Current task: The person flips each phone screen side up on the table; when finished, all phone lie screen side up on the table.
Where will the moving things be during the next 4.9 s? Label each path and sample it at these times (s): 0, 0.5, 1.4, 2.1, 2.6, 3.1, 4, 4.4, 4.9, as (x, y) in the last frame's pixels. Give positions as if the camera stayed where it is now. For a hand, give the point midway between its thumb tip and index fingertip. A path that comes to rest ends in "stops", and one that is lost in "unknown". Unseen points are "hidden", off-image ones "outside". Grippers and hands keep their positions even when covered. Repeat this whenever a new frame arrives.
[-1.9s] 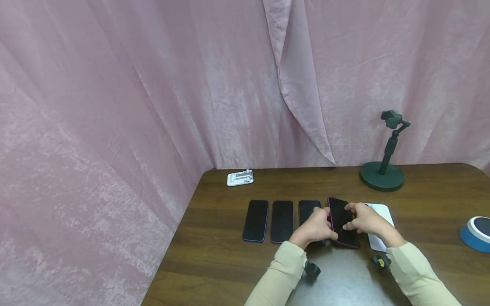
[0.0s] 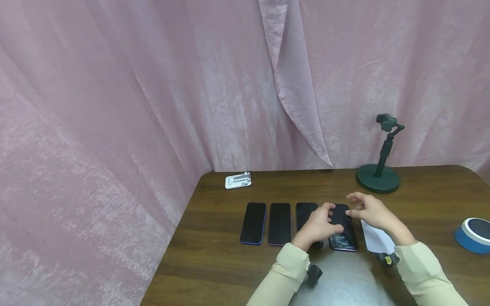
left hand: (336, 216) (353, 219) (373, 230) (377, 239) (374, 237) (375, 239) (376, 234) (376, 222) (373, 219)
right hand: (344, 206) (360, 198) (375, 203) (372, 209) (373, 209) (373, 210) (377, 202) (370, 202) (366, 210)

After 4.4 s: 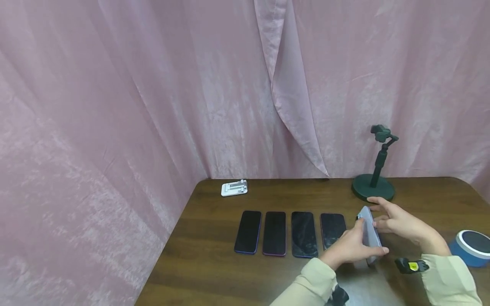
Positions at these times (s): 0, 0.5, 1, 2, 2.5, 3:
right hand: (365, 212) (361, 220) (362, 221) unknown

